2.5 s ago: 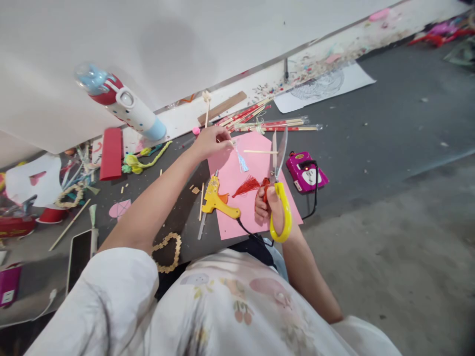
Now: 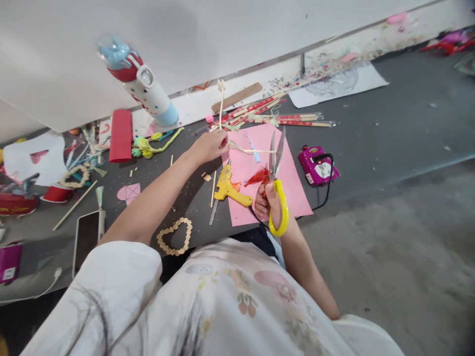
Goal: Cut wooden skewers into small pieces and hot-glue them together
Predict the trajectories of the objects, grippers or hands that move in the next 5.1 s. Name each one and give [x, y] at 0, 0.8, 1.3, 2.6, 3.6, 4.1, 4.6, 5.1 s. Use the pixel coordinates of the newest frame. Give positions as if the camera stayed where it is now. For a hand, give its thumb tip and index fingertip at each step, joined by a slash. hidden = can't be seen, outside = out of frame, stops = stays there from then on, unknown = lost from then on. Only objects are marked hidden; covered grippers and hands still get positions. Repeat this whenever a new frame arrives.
yellow and red handled scissors: [273, 179] [264, 182] [262, 182] [263, 184] stops
wooden skewer: [260, 151] [249, 152] [246, 154] [245, 155] stops
pale green tassel: [235, 146] [201, 150] [190, 132] [185, 144] [192, 144] [177, 121] [173, 132] [168, 144]
left hand: [225, 147]/[226, 146] [194, 142]/[193, 140] [175, 131]/[179, 129] [178, 138]/[178, 126] [185, 140]/[187, 140] [172, 115]/[168, 113] unknown
right hand: [269, 181]/[264, 194] [258, 183]/[256, 195] [253, 185]/[253, 197] [247, 188]/[254, 202] [248, 188]/[253, 202] [247, 189]/[254, 205] stops

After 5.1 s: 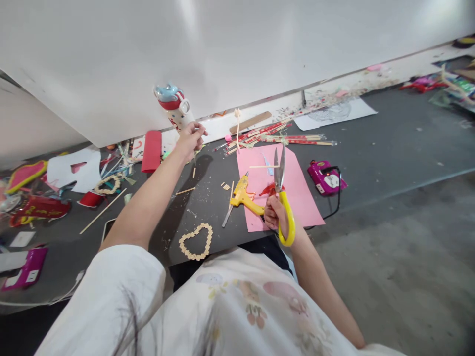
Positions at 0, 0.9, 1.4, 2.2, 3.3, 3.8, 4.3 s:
pale green tassel: [196, 156] [204, 162] stops
small cut skewer piece: hidden hidden [224, 165] [223, 184] stops
left hand: [206, 127]/[202, 129] [210, 121]/[208, 123] [227, 159]/[225, 163] [220, 195]/[221, 193] [219, 184]/[218, 187] [225, 188]/[222, 191] [227, 187]/[224, 190]

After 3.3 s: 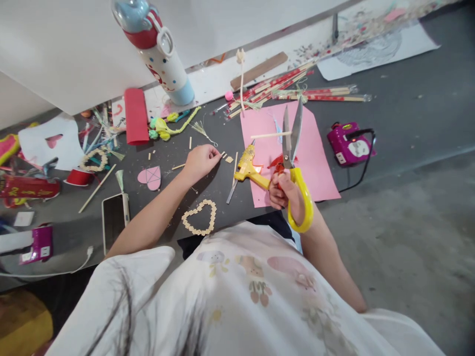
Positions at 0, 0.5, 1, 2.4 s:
left hand: [220, 156]/[218, 159] [227, 161]/[223, 164] [228, 160]/[225, 163] [207, 129]/[211, 141]

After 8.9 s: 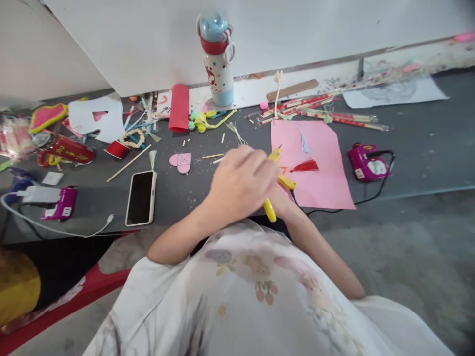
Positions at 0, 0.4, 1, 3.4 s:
yellow and red handled scissors: [267, 205] [245, 183] [241, 186] hidden
wooden skewer: hidden [230, 159] [224, 164] [222, 154]
left hand: [263, 173]/[258, 171] [226, 167]/[222, 169] [219, 170]/[215, 181] [216, 163]/[216, 155]

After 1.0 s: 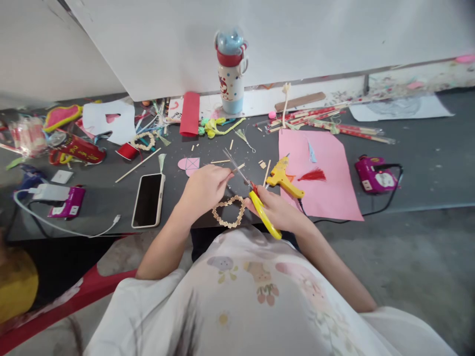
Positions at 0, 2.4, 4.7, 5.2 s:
wooden skewer: [236, 170] [236, 160] hidden [240, 160]
left hand: [231, 176]/[226, 186] [230, 169]/[229, 160] [250, 169]/[252, 165] [235, 165]/[235, 164]

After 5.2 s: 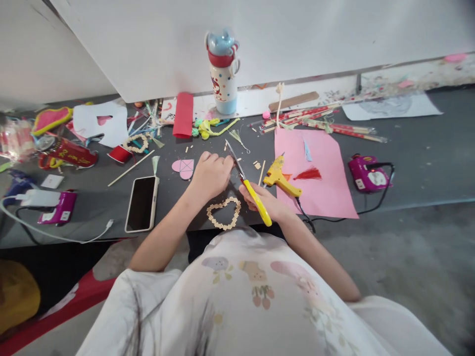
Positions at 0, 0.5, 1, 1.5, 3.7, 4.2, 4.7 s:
yellow and red handled scissors: [248, 185] [245, 181] [245, 180] [243, 186] [245, 170] [247, 169] [252, 181]
left hand: [229, 167]/[230, 165] [231, 165]/[227, 167] [232, 164]/[227, 168] [228, 167]/[226, 176] [289, 194]/[279, 194] [286, 192]/[283, 192] [236, 166]/[234, 168]

